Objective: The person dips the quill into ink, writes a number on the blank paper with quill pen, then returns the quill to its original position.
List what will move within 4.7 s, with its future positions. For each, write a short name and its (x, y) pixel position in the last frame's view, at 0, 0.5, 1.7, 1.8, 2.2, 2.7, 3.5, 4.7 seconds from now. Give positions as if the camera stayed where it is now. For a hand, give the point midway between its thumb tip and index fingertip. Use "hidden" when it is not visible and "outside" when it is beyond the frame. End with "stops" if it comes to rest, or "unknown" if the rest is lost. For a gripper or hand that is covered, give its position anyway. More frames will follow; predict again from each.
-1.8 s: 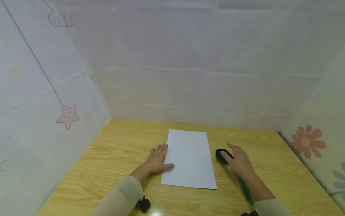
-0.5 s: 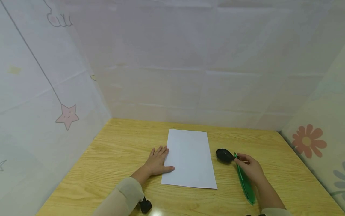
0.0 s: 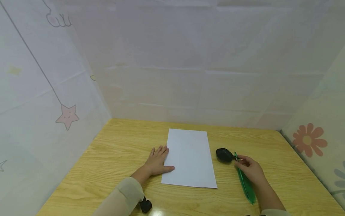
green feather quill pen: (243, 178) (243, 178) (239, 173) (238, 172) (236, 172) (228, 168) (236, 157) (259, 147)
right hand: (241, 160) (241, 161) (242, 154) (243, 153) stops

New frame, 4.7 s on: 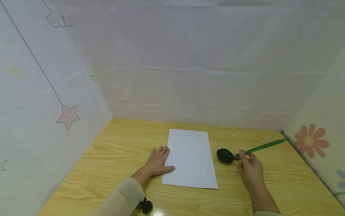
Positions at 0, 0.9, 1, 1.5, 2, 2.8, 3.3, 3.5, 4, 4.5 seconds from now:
green feather quill pen: (260, 148) (261, 155) (261, 155) (261, 160) (261, 158) (258, 153) (247, 151) (245, 151) (249, 151) (240, 149)
right hand: (244, 151) (243, 153) (243, 153) (240, 152) (238, 153) (237, 153) (234, 155) (233, 155) (234, 153) (224, 147)

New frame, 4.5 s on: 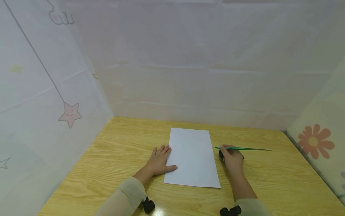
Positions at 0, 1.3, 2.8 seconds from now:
green feather quill pen: (243, 149) (220, 137) (212, 134)
right hand: (226, 147) (208, 138) (204, 137)

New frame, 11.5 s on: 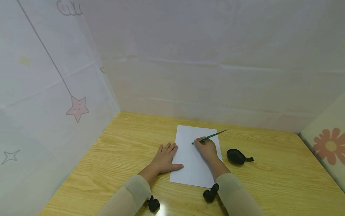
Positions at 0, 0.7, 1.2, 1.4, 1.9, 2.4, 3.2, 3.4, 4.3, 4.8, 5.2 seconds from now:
green feather quill pen: (209, 137) (209, 138) (209, 139) (209, 139) (209, 139) (209, 140) (209, 141) (209, 142) (210, 143) stops
right hand: (200, 142) (199, 143) (199, 145) (199, 145) (199, 146) (198, 147) (198, 149) (198, 149) (199, 151) stops

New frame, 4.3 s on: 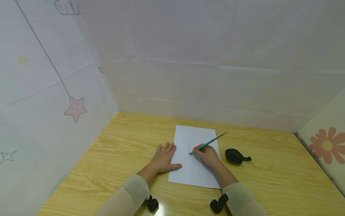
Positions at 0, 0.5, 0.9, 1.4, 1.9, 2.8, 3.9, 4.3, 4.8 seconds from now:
green feather quill pen: (209, 143) (209, 144) (210, 145) (210, 147) (212, 147) (214, 150) (218, 151) (220, 151) (221, 151)
right hand: (197, 151) (198, 152) (198, 154) (200, 155) (200, 157) (202, 159) (206, 160) stops

